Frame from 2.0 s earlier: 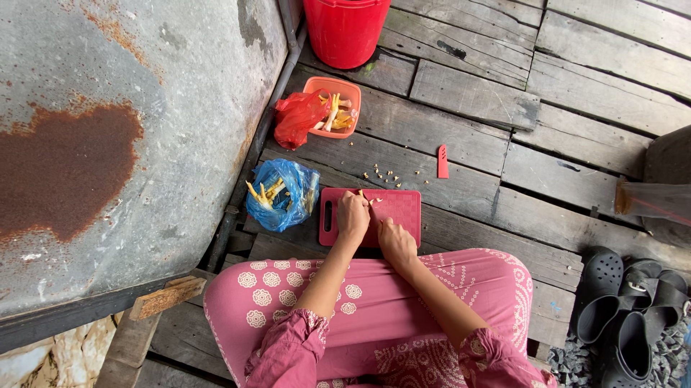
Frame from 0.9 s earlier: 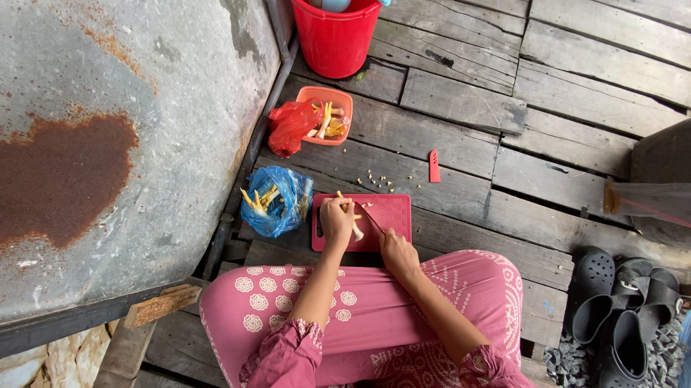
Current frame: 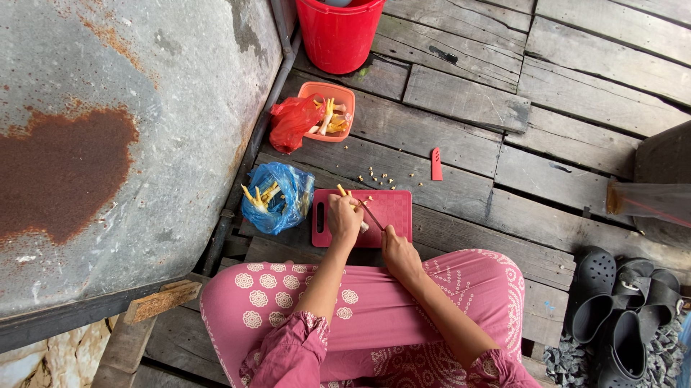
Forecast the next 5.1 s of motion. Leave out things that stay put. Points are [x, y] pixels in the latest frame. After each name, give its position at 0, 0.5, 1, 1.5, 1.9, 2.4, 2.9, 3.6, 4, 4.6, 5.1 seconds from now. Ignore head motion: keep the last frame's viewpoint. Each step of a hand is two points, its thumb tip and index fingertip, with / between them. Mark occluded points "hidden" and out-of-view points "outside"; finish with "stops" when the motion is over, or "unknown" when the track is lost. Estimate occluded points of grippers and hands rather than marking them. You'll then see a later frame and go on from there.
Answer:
yellow chicken foot: [353, 208] [353, 210] [353, 210] [351, 210] [349, 210] [345, 204] [348, 208] [347, 214] [349, 214] [346, 219] [333, 114]
left hand: [359, 209]/[355, 206] [359, 207]/[356, 205] [358, 207]/[356, 206] [355, 206]/[353, 206] [353, 209]/[353, 208] [349, 205]/[351, 207] [352, 206]/[351, 201] [361, 208]/[359, 207] [359, 210]/[360, 208] [353, 225]/[353, 209] [342, 123]/[332, 100]

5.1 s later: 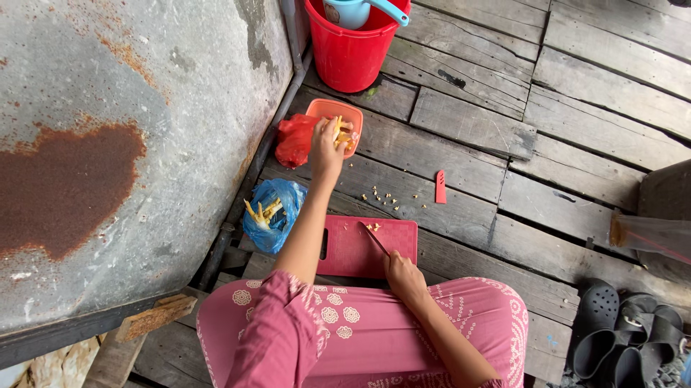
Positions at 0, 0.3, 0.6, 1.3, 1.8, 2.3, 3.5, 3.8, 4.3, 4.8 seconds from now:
red-handled kitchen knife: [379, 244] [379, 242] [379, 242] [383, 239] [401, 229] [407, 221] [385, 232] [383, 235] [383, 235] [372, 228]
yellow chicken foot: hidden hidden hidden [251, 201] [259, 205] [327, 223] [346, 226] stops
left hand: [344, 141]/[336, 118] [277, 187]/[281, 186] [275, 209]/[271, 203] [249, 201]/[235, 189] [254, 198]/[250, 192] [334, 200]/[328, 187] [358, 231]/[354, 219] [362, 222]/[361, 218] stops
right hand: [386, 256]/[396, 262] [386, 255]/[395, 262] [385, 255]/[394, 262] [390, 250]/[399, 257] [404, 240]/[412, 250] [405, 236]/[417, 236] [394, 245]/[399, 248] [391, 249]/[398, 255] [390, 250]/[397, 256] [379, 240]/[386, 244]

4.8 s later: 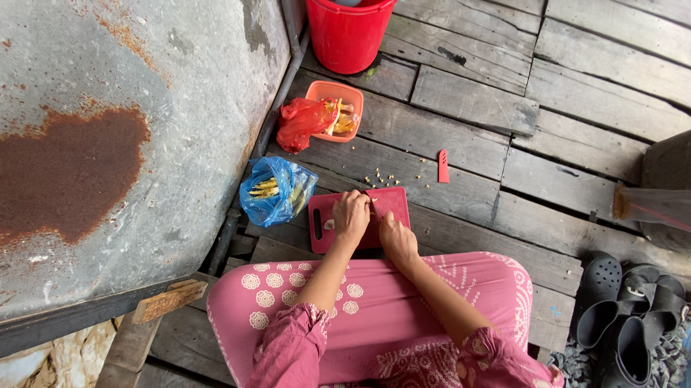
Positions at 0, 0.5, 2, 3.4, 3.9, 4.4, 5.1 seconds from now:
right hand: [384, 223]/[390, 227] [394, 235]/[402, 240] [390, 231]/[398, 237] [387, 231]/[393, 237] [389, 233]/[397, 239] [385, 232]/[393, 239] [378, 226]/[386, 233]

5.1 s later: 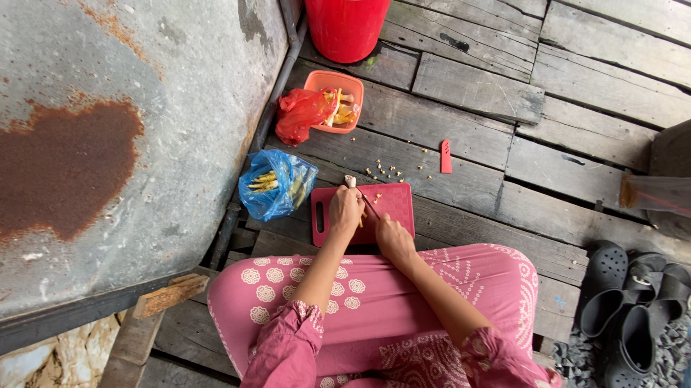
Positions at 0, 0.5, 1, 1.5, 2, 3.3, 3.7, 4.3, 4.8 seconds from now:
yellow chicken foot: [355, 199] [348, 197] [338, 204] [344, 201] [347, 200] [349, 95] [360, 129] stops
orange plastic container: [333, 102] [333, 102] [333, 102] [333, 102] [333, 102] [333, 102] [339, 112] [354, 139] [349, 136]
left hand: [360, 199]/[358, 195] [352, 195]/[350, 189] [347, 212]/[329, 206] [358, 195]/[356, 195] [359, 198]/[357, 197] [348, 126]/[352, 121] [338, 151]/[344, 142] [356, 167]/[358, 165] [264, 177]/[267, 175]
right hand: [377, 219]/[385, 225] [383, 229]/[391, 235] [384, 224]/[392, 232] [382, 225]/[391, 233] [379, 223]/[387, 230] [387, 233]/[395, 239] [386, 230]/[395, 236] stops

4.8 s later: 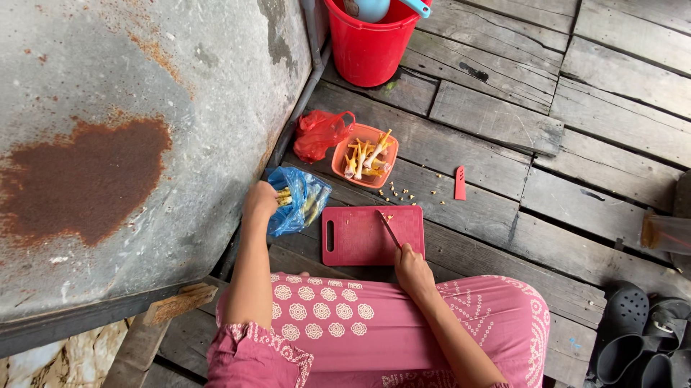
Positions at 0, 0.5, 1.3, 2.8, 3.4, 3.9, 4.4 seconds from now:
yellow chicken foot: hidden hidden [288, 198] [353, 227] stops
left hand: [279, 191]/[282, 190] [315, 207]/[307, 197] [307, 205]/[298, 205] [371, 216]/[370, 214] [373, 219]/[372, 218] [370, 215]/[369, 218] [371, 222]/[370, 220]

